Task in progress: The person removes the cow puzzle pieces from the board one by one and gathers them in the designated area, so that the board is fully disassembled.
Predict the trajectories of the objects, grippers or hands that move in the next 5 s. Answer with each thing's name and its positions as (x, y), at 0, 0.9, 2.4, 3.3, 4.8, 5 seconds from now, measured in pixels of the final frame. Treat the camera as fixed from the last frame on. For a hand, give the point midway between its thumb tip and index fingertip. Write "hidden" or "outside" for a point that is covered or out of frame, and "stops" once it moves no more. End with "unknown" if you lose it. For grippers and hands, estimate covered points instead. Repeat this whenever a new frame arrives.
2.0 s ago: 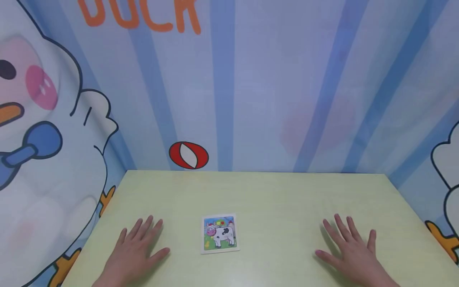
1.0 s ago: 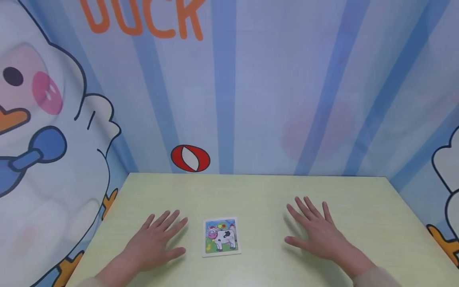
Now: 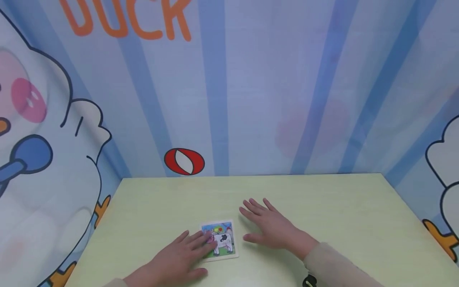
left hand: (216, 250) (218, 246) (234, 242) stops
right hand: (241, 216) (238, 219) (218, 211) (213, 216) stops

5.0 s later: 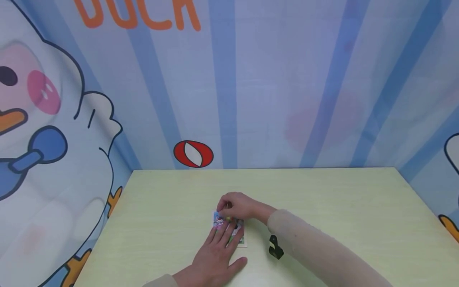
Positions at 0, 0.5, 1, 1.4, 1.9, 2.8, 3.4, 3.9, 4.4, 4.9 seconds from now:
blue puzzle piece with cow's head: (219, 217) (222, 213) (244, 204) (259, 201) (265, 201) stops
right hand: (220, 208) (223, 203) (243, 194) (256, 191) (262, 191) (261, 191) (253, 191) (239, 197) (233, 201) (230, 204)

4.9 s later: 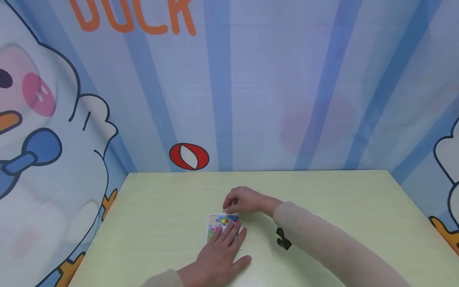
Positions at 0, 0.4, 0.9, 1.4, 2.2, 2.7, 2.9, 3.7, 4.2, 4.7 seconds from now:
blue puzzle piece with yellow and red patch: (224, 220) (224, 220) (224, 220) (223, 220) (223, 217) (223, 216) (227, 212) (249, 203) (265, 202) (273, 203)
right hand: (226, 206) (223, 208) (218, 212) (218, 214) (218, 214) (218, 209) (220, 204) (241, 196) (256, 195) (265, 196)

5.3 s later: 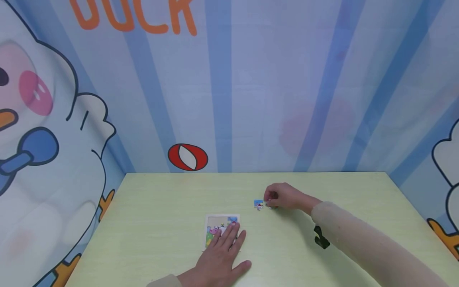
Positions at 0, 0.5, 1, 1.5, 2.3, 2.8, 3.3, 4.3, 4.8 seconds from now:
right hand: (263, 199) (265, 199) (266, 200) (265, 199) (241, 202) (232, 208) (229, 214) (229, 218) (230, 219)

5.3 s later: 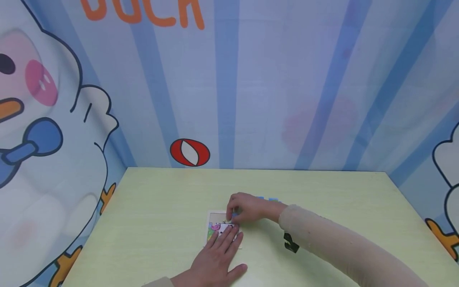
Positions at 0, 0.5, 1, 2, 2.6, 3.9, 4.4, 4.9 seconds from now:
blue puzzle piece with barn roof: (235, 216) (234, 215) (234, 215) (253, 207) (269, 203) (289, 204) stops
right hand: (231, 215) (230, 212) (230, 210) (247, 197) (264, 194) (279, 195) stops

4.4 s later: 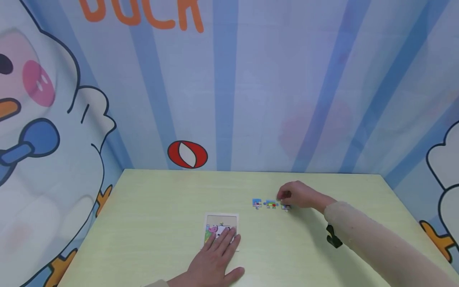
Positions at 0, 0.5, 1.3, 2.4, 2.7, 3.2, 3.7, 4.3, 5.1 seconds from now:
right hand: (275, 197) (277, 198) (274, 195) (234, 199) (226, 202) (217, 208) (216, 213) (214, 218) (212, 221)

